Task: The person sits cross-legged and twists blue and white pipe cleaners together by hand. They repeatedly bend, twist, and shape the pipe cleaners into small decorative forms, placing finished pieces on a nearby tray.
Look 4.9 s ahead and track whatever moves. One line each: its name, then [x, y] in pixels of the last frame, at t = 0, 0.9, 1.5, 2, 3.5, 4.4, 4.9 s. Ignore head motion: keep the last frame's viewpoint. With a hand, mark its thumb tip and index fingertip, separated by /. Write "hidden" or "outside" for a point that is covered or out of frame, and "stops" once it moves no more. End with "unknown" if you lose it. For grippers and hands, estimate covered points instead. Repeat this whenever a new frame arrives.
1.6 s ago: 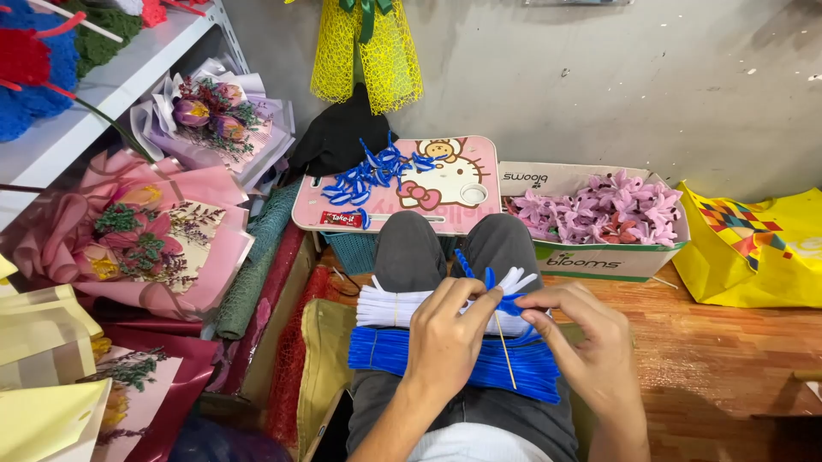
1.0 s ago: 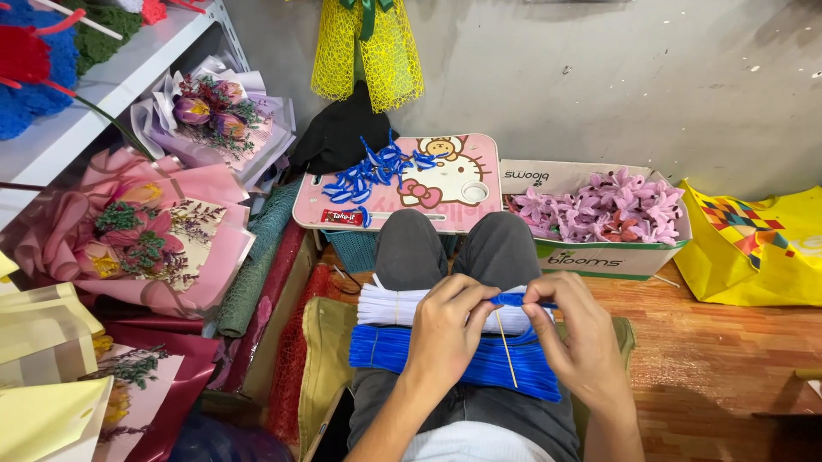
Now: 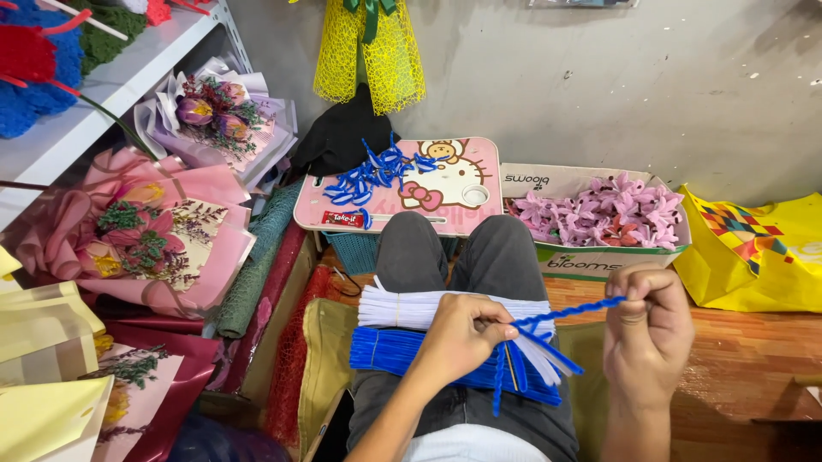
blue and white pipe cleaner petal: [523, 332] [512, 300] [524, 325] [525, 321] [536, 326] [540, 331] [556, 329]
left hand: [518, 329]/[514, 335] [505, 300]/[508, 300] [517, 338]/[502, 364] [511, 323]/[500, 339] [526, 323]/[511, 348] [533, 335]/[533, 336] [543, 352]/[523, 343]
right hand: [631, 294]/[630, 300] [507, 291]/[480, 260] [523, 327]/[472, 283] [512, 306]/[467, 275] [548, 308]/[496, 266] [563, 305]/[502, 264] [595, 296]/[534, 256]

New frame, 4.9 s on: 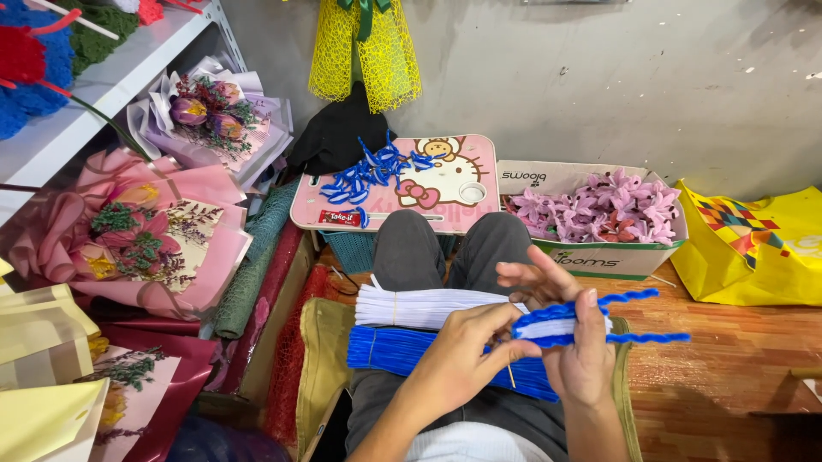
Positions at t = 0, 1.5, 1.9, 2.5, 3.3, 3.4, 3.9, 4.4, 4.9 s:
left hand: [539, 349]/[519, 340] [537, 336]/[522, 354] [531, 338]/[513, 356] [540, 357]/[518, 344] [532, 322]/[535, 322] [531, 322]/[536, 318] [528, 324]/[525, 334] [528, 336]/[517, 345] [541, 334]/[544, 333]
right hand: [590, 292]/[530, 253] [588, 307]/[523, 255] [567, 300]/[502, 296] [581, 296]/[518, 287] [589, 295]/[529, 278] [586, 294]/[526, 278] [573, 298]/[521, 258] [596, 299]/[540, 271] [593, 303]/[538, 275]

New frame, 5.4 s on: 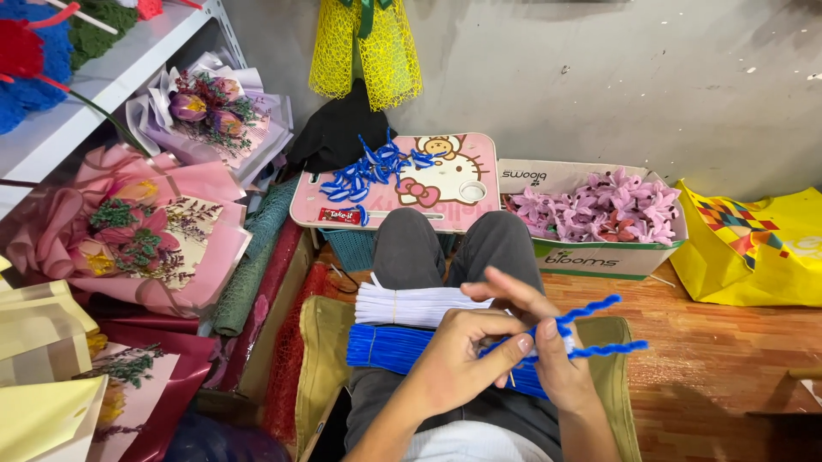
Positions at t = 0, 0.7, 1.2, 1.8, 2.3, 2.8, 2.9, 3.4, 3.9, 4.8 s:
blue and white pipe cleaner petal: [537, 340] [530, 346] [501, 352] [453, 332] [457, 330] [458, 324] [463, 323] [473, 327] [500, 344] [527, 335]
left hand: [532, 338]/[516, 369] [524, 319]/[520, 368] [484, 310]/[487, 350] [437, 307]/[450, 333] [445, 304]/[457, 328] [445, 296]/[458, 330] [452, 296]/[463, 331] [474, 302]/[473, 347] [507, 317]/[509, 357] [537, 332]/[533, 345]
right hand: [549, 322]/[491, 275] [567, 328]/[502, 290] [547, 344]/[487, 282] [487, 352]/[492, 324] [486, 343]/[501, 325] [487, 337]/[482, 297] [492, 333]/[494, 303] [506, 336]/[512, 295] [539, 349]/[494, 282] [568, 322]/[506, 300]

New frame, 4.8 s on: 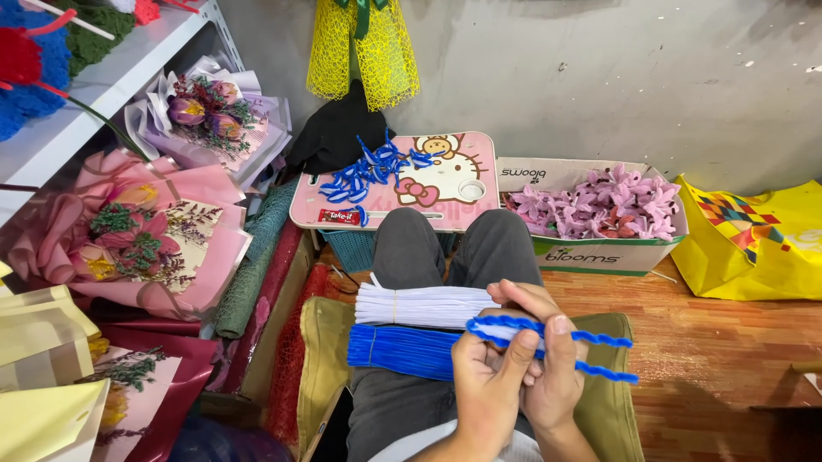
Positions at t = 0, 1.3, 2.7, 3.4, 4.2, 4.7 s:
blue and white pipe cleaner petal: [524, 334] [488, 320] [489, 318] [488, 313] [456, 294] [465, 295]
left hand: [534, 330]/[531, 344] [491, 307]/[494, 311] [511, 312]/[515, 308] [511, 311]/[501, 317] [470, 284]/[470, 281] [491, 288]/[489, 285]
right hand: [564, 320]/[502, 299] [522, 336]/[537, 299] [539, 319]/[538, 312] [523, 324]/[525, 317] [522, 303]/[553, 295] [520, 293]/[514, 294]

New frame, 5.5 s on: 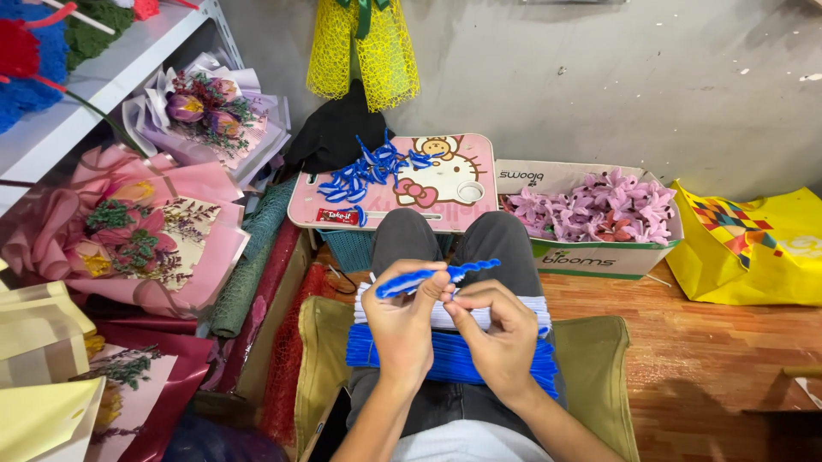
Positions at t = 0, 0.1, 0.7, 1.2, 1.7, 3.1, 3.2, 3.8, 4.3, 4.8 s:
blue and white pipe cleaner petal: [424, 278] [421, 277] [457, 295] [433, 284] [439, 282] [518, 297] [520, 293] [503, 285] stops
left hand: [449, 270]/[443, 270] [445, 268]/[440, 270] [486, 296]/[480, 294] [449, 272]/[450, 275] [462, 271]/[461, 281] [513, 311]/[507, 327] [506, 302]/[514, 320] [490, 290]/[479, 318] [492, 299]/[478, 324] [491, 297]/[479, 320]
right hand: [450, 302]/[453, 306] [449, 304]/[454, 305] [484, 282]/[488, 283] [454, 291]/[454, 297] [464, 277]/[468, 281] [539, 274]/[519, 276] [540, 272]/[522, 272] [495, 287]/[486, 256] [499, 292]/[484, 254] [509, 292]/[500, 239]

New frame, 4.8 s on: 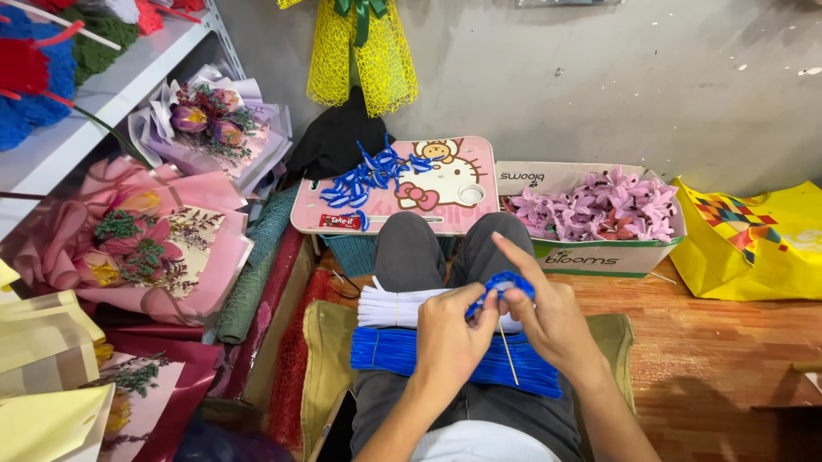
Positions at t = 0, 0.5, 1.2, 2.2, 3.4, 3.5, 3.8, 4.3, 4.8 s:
blue and white pipe cleaner petal: [503, 285] [508, 297] [479, 303] hidden hidden hidden hidden hidden hidden
thin wooden stick: [509, 353] [509, 353] [509, 353] [509, 353] [498, 345] [491, 331] [456, 364] [465, 382] [465, 382]
single blue pipe cleaner: hidden hidden hidden [482, 329] [482, 329] [482, 329] [482, 329] [451, 330] [451, 324]
left hand: [493, 295]/[481, 318] [501, 300]/[492, 331] [497, 300]/[497, 312] [355, 230]/[372, 214] [437, 322]/[444, 298] [454, 326]/[459, 303] [461, 341]/[471, 306] [436, 387]/[468, 300] [433, 386]/[464, 293]
right hand: [509, 290]/[500, 238] [539, 289]/[502, 300] [479, 291]/[478, 306] [332, 402]/[341, 400] [491, 342]/[493, 322] [496, 348]/[496, 330] [470, 378]/[463, 365] [470, 336]/[468, 335] [467, 327]/[472, 324]

